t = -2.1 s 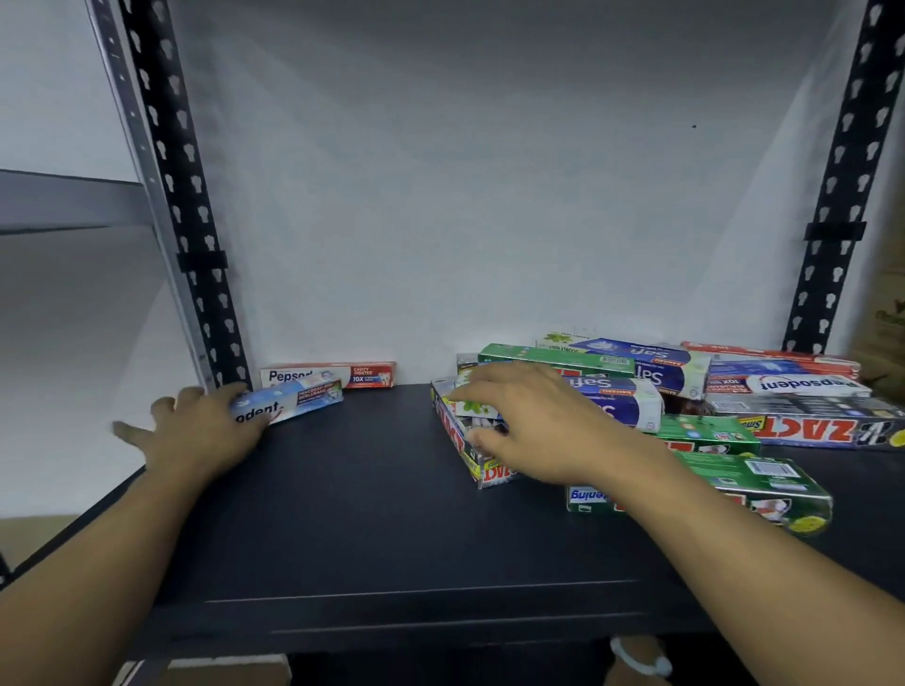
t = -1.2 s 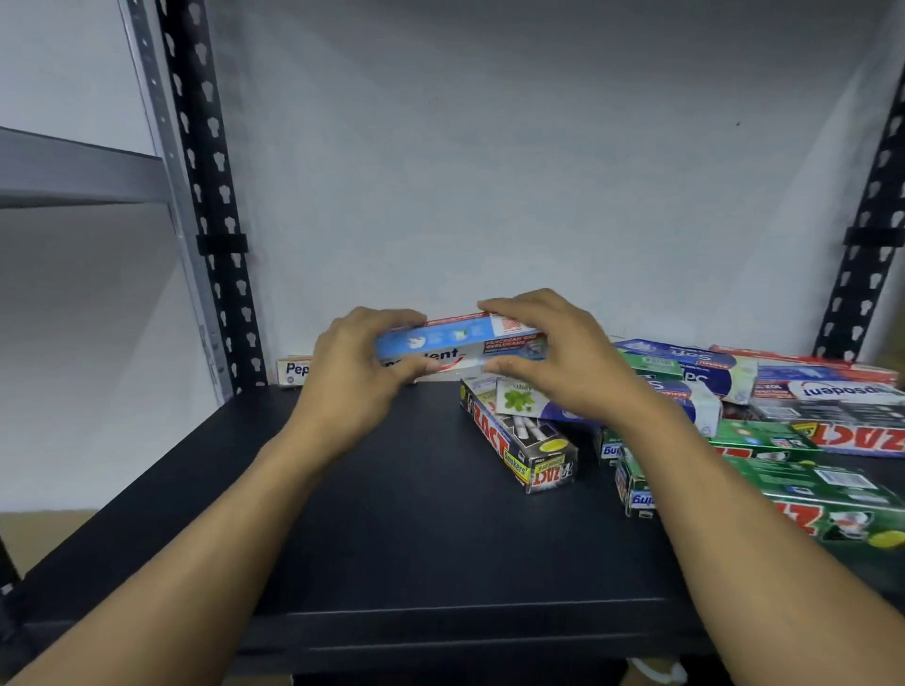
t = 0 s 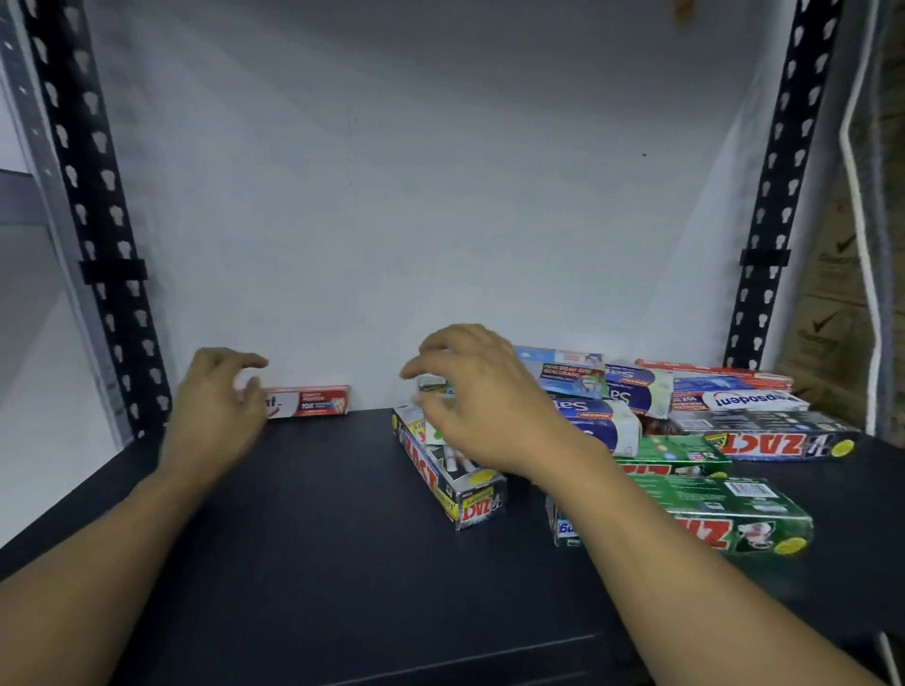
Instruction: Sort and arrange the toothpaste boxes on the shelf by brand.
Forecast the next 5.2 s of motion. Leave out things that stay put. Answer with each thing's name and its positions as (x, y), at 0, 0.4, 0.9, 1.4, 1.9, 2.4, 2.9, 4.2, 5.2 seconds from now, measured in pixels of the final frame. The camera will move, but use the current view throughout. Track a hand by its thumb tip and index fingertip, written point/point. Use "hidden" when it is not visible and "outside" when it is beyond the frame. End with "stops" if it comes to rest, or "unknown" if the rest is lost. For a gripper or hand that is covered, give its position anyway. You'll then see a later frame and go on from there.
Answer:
red and white Pepsodent toothpaste box: (283, 403) (244, 405) (258, 408) (242, 416) (256, 381) (264, 398) (247, 427) (228, 418) (228, 418)
left hand: (251, 388)/(261, 368) (193, 412)/(181, 389) (184, 421)/(191, 403) (228, 454)/(218, 395) (256, 419)/(252, 370) (235, 388)/(238, 379) (190, 460)/(174, 406) (153, 434)/(131, 409) (154, 428)/(137, 408)
right hand: (420, 391)/(406, 372) (268, 424)/(282, 387) (312, 412)/(326, 392) (295, 410)/(298, 393) (296, 343)/(296, 325) (305, 359)/(328, 359) (292, 426)/(310, 400) (303, 419)/(306, 395) (303, 422)/(304, 399)

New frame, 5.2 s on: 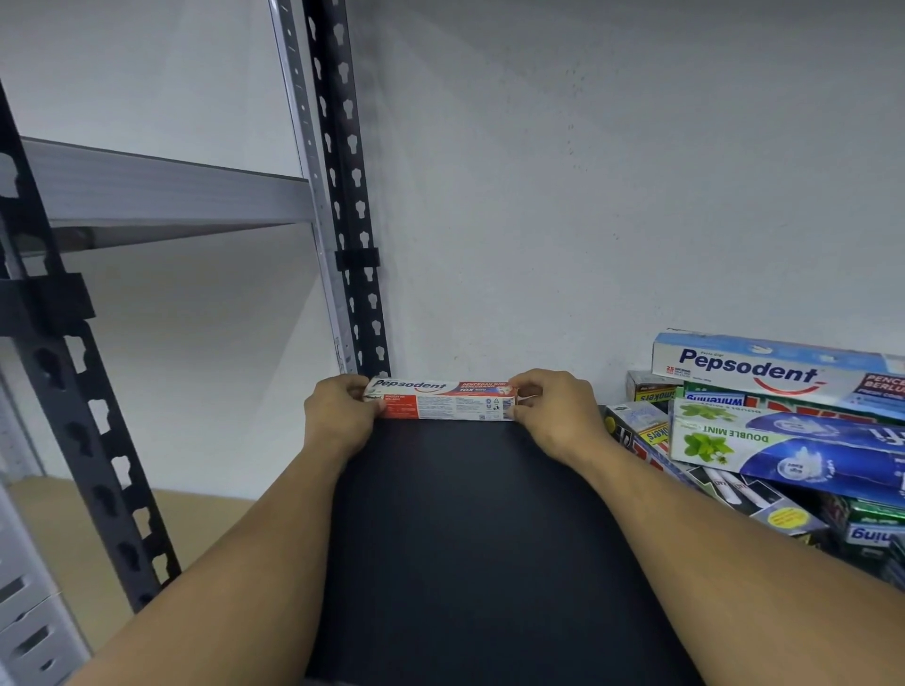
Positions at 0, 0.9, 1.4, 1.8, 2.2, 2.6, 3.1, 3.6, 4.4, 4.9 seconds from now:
red and white Pepsodent toothpaste box: hidden outside outside outside outside outside hidden outside (764, 639) (523, 521)
left hand: (381, 401)/(367, 381) (680, 467)/(660, 404) (879, 465)/(830, 400) (861, 467)/(833, 405) (866, 467)/(813, 412) (868, 471)/(809, 414) outside outside (724, 527)/(727, 505) (473, 514)/(479, 471)
right hand: (509, 410)/(508, 387) (819, 384)/(793, 343) outside outside outside outside outside outside (759, 527)/(719, 459) (584, 495)/(556, 460)

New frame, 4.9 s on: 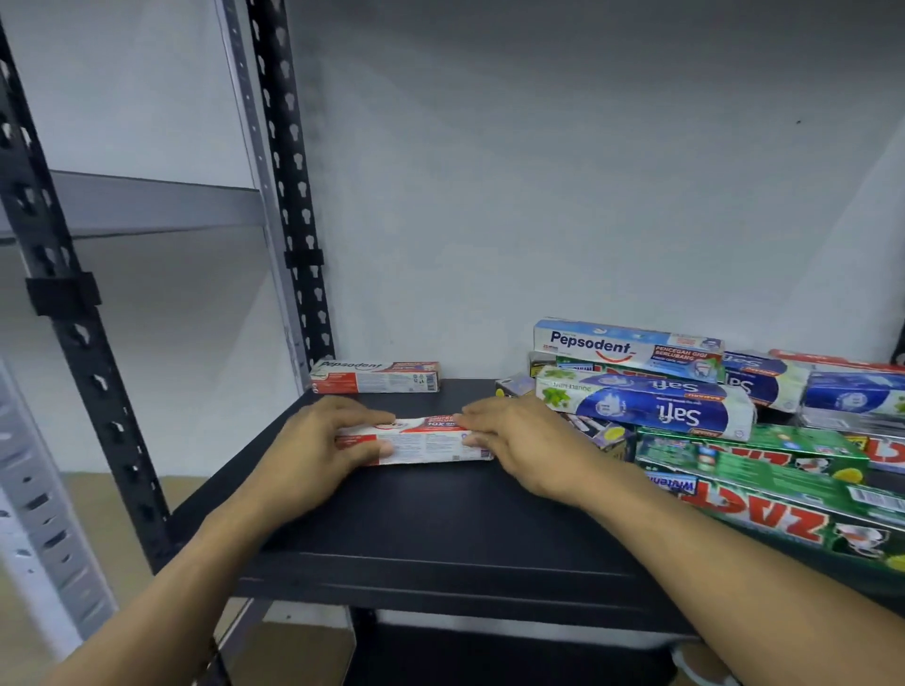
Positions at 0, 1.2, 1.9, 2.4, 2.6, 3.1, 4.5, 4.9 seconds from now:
red and white Pepsodent toothpaste box: (414, 440) (367, 397) (364, 397) stops
red and white Pepsodent toothpaste box: (837, 361) (837, 361) (837, 361) (837, 361) (837, 361) (837, 361) (818, 365) (866, 299)
left hand: (389, 448)/(395, 419) (322, 392)/(311, 384) (316, 393)/(308, 389) (317, 394)/(309, 391) (317, 395)/(294, 381) (409, 407)/(406, 368) (717, 392)/(690, 334) (722, 392)/(691, 333)
right hand: (467, 431)/(452, 411) (421, 396)/(423, 388) (423, 397)/(437, 369) (422, 406)/(429, 381) (423, 409)/(427, 383) (546, 366)/(541, 336) (819, 369)/(815, 350) (856, 307)/(856, 275)

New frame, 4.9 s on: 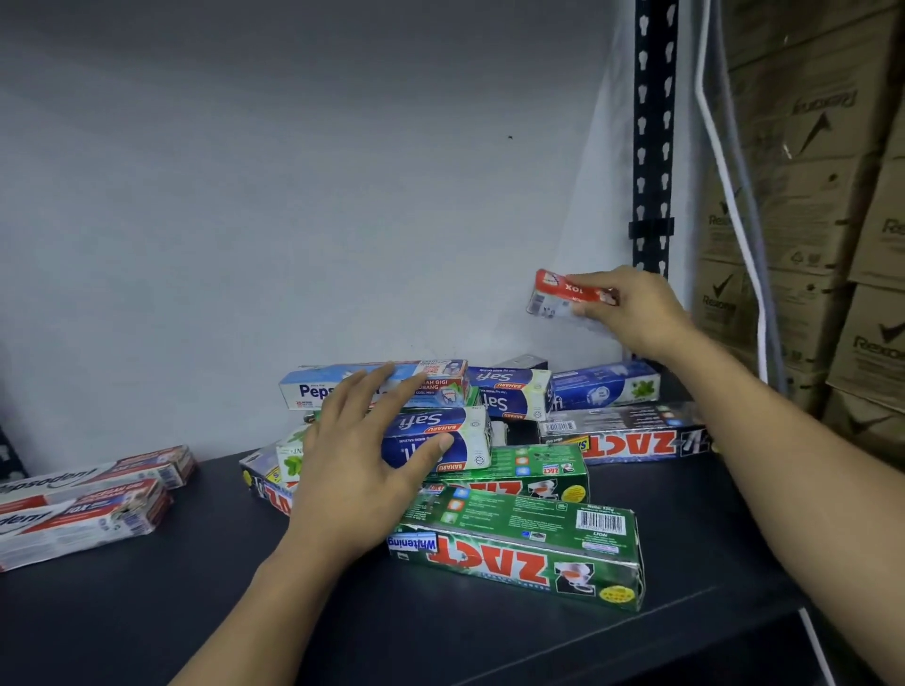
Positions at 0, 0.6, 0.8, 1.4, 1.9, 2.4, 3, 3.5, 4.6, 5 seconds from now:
red and white Pepsodent toothpaste box: (587, 297) (368, 456) (306, 524) (197, 634) (117, 648) (70, 673) outside outside outside outside
left hand: (444, 433)/(419, 368) (327, 434)/(315, 407) (261, 493)/(262, 464) (117, 573)/(117, 528) (118, 589)/(109, 563) (79, 618)/(67, 558) (60, 675)/(99, 563) outside outside outside
right hand: (576, 307)/(573, 277) (372, 461)/(343, 402) (304, 538)/(276, 463) (299, 672)/(266, 574) outside/(141, 619) outside/(82, 652) (199, 583)/(126, 538) (140, 618)/(140, 538) (89, 586)/(93, 532) (78, 588)/(95, 534)

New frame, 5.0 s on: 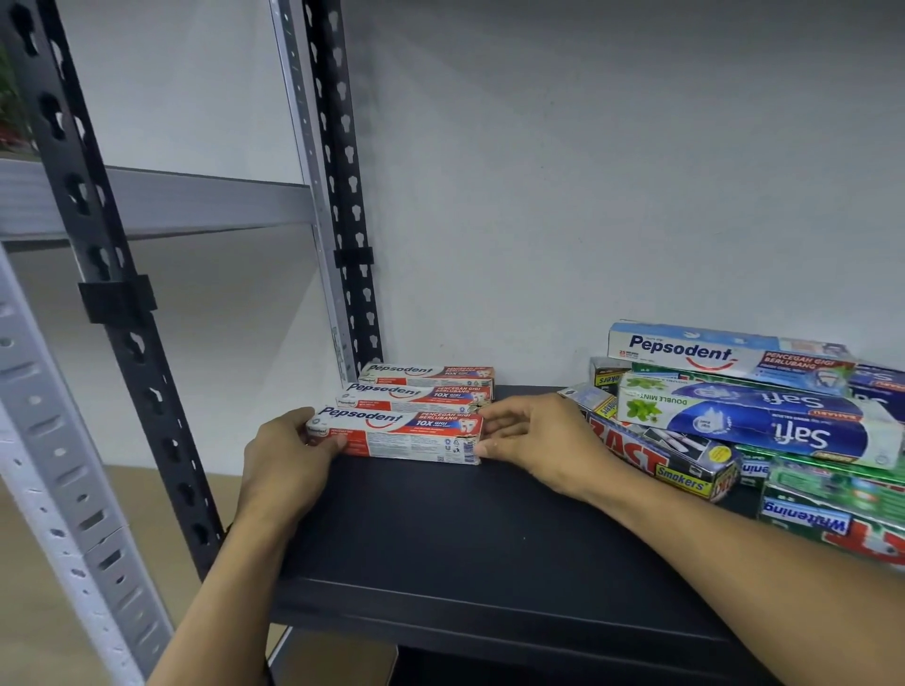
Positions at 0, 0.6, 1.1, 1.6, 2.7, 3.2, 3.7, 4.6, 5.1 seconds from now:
light blue Pepsodent toothpaste box: (728, 356) (728, 356) (728, 356) (728, 356) (725, 354) outside outside outside outside
blue and white Safi toothpaste box: (754, 420) (754, 420) (754, 420) (754, 420) (754, 420) (743, 418) (749, 439) (666, 470) (758, 429)
left hand: (341, 437)/(314, 411) (330, 377)/(336, 375) (341, 392)/(358, 396) (319, 405)/(331, 430) (605, 428)/(604, 392) (722, 429)/(728, 406) (723, 450)/(713, 418) (642, 495)/(639, 449) (750, 435)/(732, 380)
right hand: (474, 452)/(475, 416) (495, 397)/(491, 375) (483, 410)/(487, 386) (492, 407)/(490, 403) (760, 378)/(737, 332) outside outside outside outside

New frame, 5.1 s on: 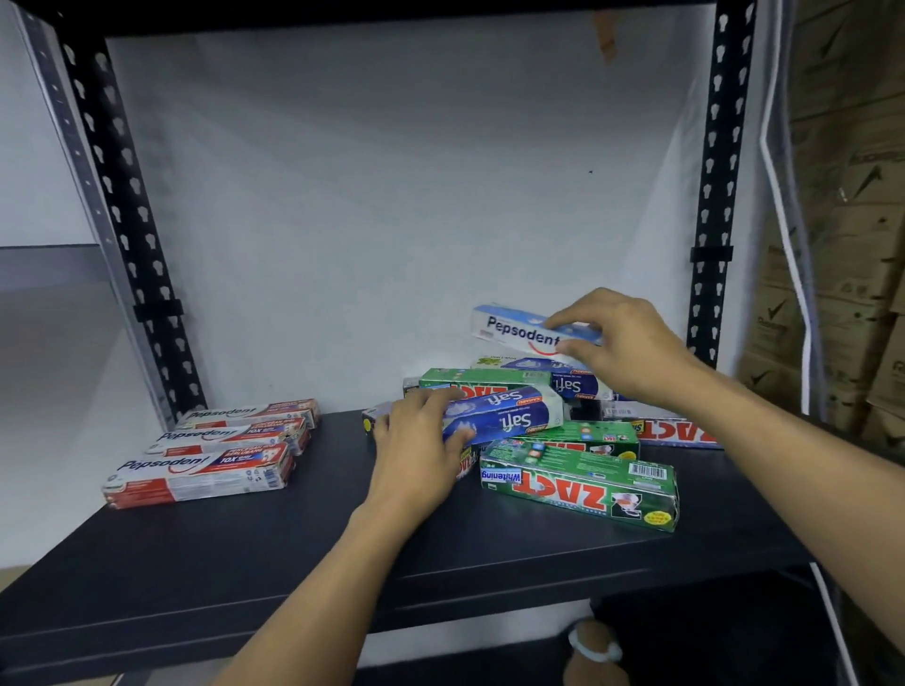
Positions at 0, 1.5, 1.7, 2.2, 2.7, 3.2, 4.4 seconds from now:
light blue Pepsodent toothpaste box: (544, 335) (295, 491) (247, 491) (182, 507) (172, 512) (156, 515) (163, 514)
left hand: (468, 424)/(458, 385) (238, 519)/(218, 463) (188, 517)/(169, 462) (125, 510)/(104, 477) (104, 520)/(62, 497) (97, 524)/(53, 505) (92, 521)/(73, 471)
right hand: (560, 345)/(546, 323) (361, 515)/(336, 464) (319, 509)/(299, 455) (225, 520)/(235, 474) (278, 513)/(275, 479) (255, 517)/(259, 476) (377, 451)/(360, 427)

